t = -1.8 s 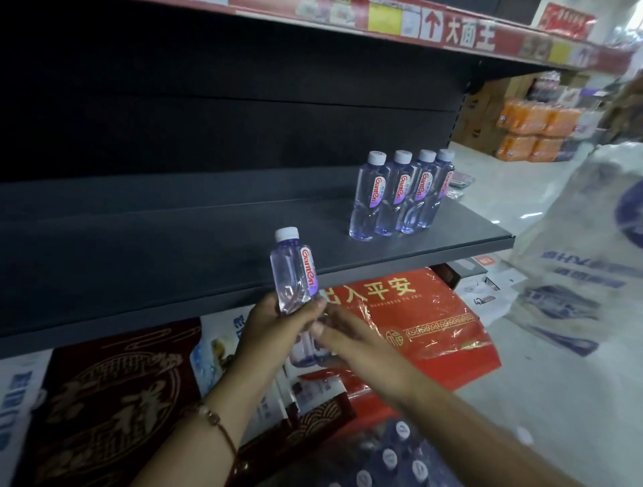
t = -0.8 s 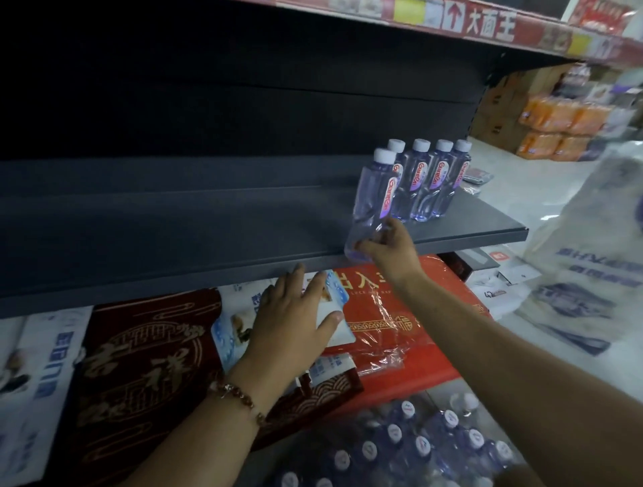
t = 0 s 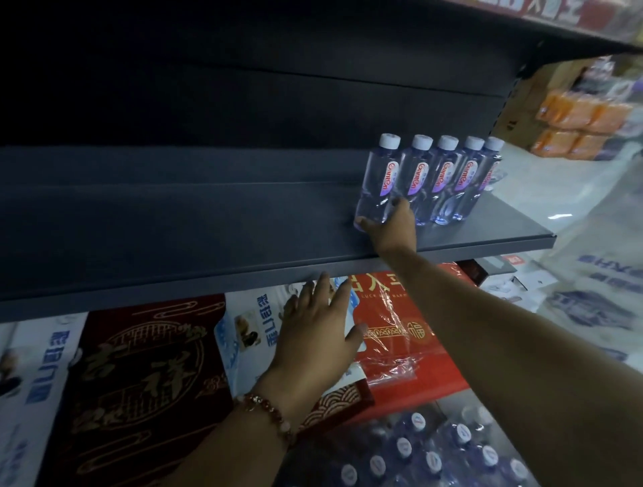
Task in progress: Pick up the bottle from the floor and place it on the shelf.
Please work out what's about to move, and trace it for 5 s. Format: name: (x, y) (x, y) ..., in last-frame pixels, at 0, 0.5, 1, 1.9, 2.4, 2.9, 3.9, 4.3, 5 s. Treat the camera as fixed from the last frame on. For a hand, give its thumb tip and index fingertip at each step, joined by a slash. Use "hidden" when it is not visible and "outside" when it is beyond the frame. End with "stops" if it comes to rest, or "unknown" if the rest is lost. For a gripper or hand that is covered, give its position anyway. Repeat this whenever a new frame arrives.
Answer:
clear purple water bottle: hidden hidden hidden outside outside outside outside (494, 472) (353, 252)
clear purple water bottle: hidden hidden hidden outside outside outside outside (315, 470) (284, 317)
left hand: (365, 315)/(347, 268) (578, 469)/(553, 398) outside outside outside outside outside/(576, 375) (313, 376)/(320, 383) (309, 289)/(297, 286)
right hand: (357, 219)/(387, 202) outside outside outside outside outside outside (482, 420)/(442, 446) (339, 276)/(346, 262)

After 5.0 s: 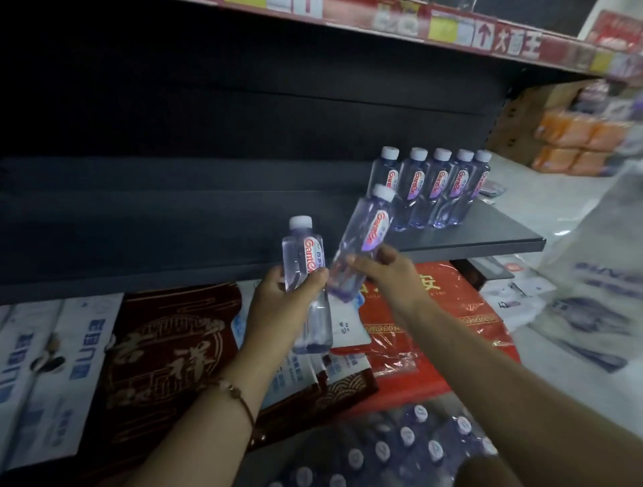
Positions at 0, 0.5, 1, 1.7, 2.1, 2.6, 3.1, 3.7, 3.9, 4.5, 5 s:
clear purple water bottle: (361, 243) (352, 193) stops
clear purple water bottle: (306, 285) (291, 274) (292, 280) (336, 326) (347, 300) (324, 200) (324, 190) stops
left hand: (325, 270)/(314, 270) (308, 260)/(300, 264) (309, 264)/(300, 271) (359, 314)/(336, 302) (334, 339)/(312, 292) (299, 320)/(283, 272) (294, 328)/(282, 281) outside/(307, 445) outside outside (361, 384)/(352, 399)
right hand: (349, 262)/(354, 252) (341, 210)/(354, 200) (342, 211)/(362, 196) (331, 367)/(334, 348) (349, 349)/(348, 326) (312, 228)/(321, 221) (310, 222)/(334, 208) outside/(345, 439) outside outside (394, 403)/(386, 408)

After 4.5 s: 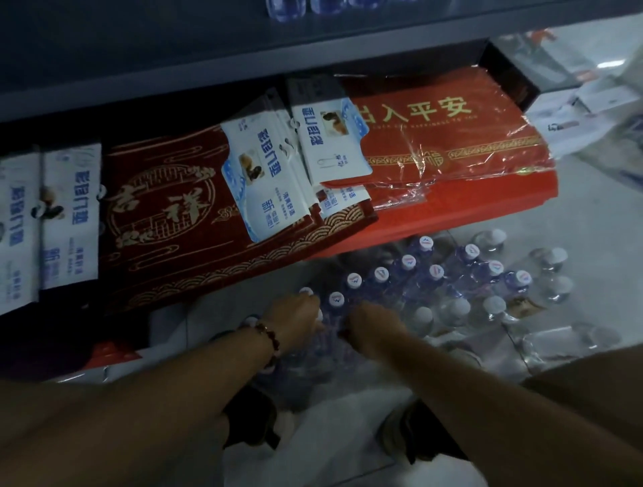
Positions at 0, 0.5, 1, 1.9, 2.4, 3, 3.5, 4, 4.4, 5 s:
clear purple water bottle: (348, 346) (360, 264) (367, 218) (311, 94) outside outside outside outside stops
left hand: (318, 313)/(312, 310) (305, 167)/(301, 190) (357, 173)/(358, 177) (232, 109)/(215, 110) outside/(89, 15) outside outside outside/(115, 51) (105, 39)/outside (143, 115)/(107, 45)
right hand: (338, 327)/(348, 321) (345, 183)/(344, 198) (355, 112)/(346, 148) (306, 152)/(292, 155) outside/(212, 22) (213, 1)/outside outside (164, 160)/(165, 85) (161, 112)/(176, 82) (171, 17)/outside

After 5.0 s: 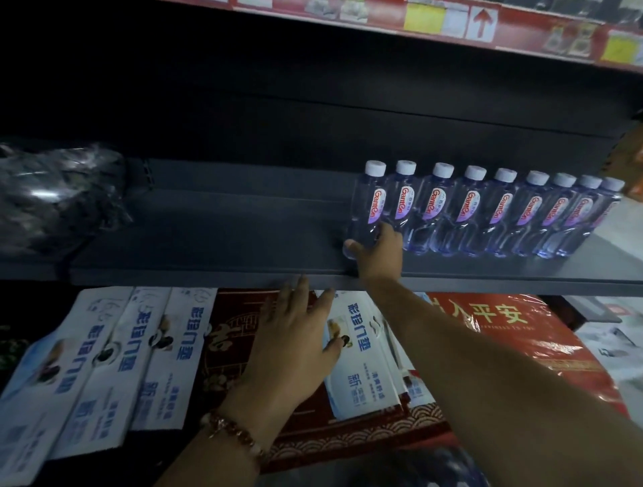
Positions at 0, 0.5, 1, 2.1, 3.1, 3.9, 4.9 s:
left hand: (343, 326)/(331, 274) (349, 348)/(346, 294) outside (437, 456)/(406, 454) (491, 357)/(463, 357) (456, 385)/(401, 316) (309, 285)/(269, 230)
right hand: (347, 243)/(366, 229) (352, 244)/(376, 232) outside/(422, 464) (460, 468)/(456, 458) (477, 399)/(464, 353) (494, 391)/(428, 375) (319, 232)/(331, 222)

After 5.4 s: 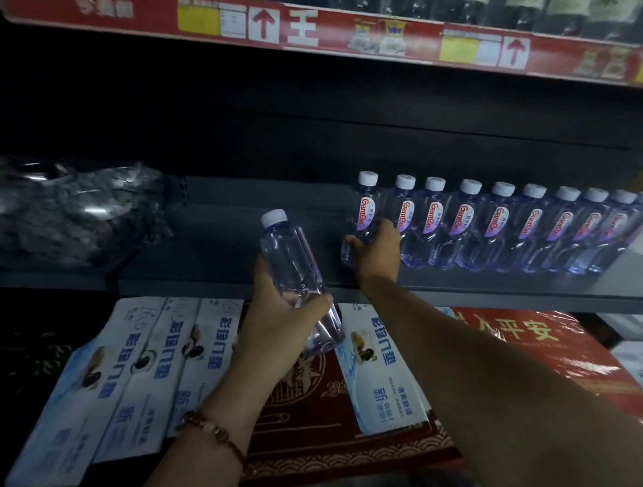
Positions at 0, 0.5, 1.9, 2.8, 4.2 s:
left hand: (330, 296)/(288, 243) (356, 325)/(328, 269) (324, 351)/(308, 293) outside/(418, 459) (525, 450)/(505, 442)
right hand: (350, 237)/(369, 222) (338, 308)/(324, 312) (320, 238)/(341, 239) outside/(473, 470) (549, 424)/(525, 422)

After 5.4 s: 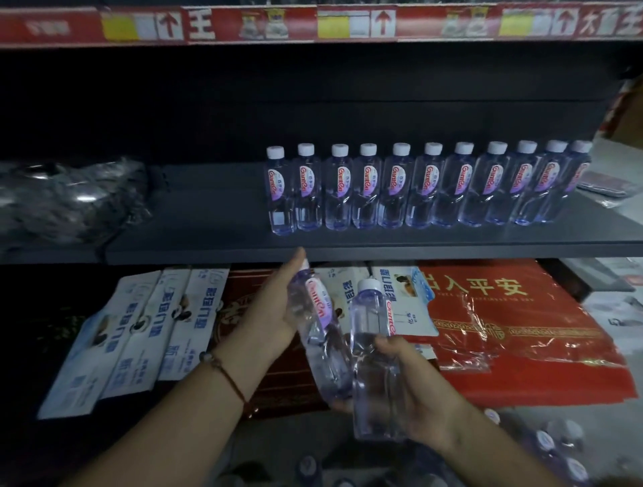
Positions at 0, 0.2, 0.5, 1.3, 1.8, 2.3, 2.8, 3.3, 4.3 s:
left hand: (313, 254)/(313, 274) (338, 303)/(308, 267) (266, 276)/(223, 226) (241, 254)/(193, 207) (259, 254)/(217, 215) (305, 278)/(278, 238) (322, 279)/(297, 232) (302, 308)/(289, 264) (350, 345)/(347, 297)
right hand: (361, 350)/(345, 355) (357, 325)/(341, 328) (300, 276)/(308, 274) (259, 203)/(277, 195) (265, 215)/(269, 212) (282, 314)/(285, 290) (312, 310)/(318, 296) (302, 230)/(316, 223) (353, 295)/(361, 260)

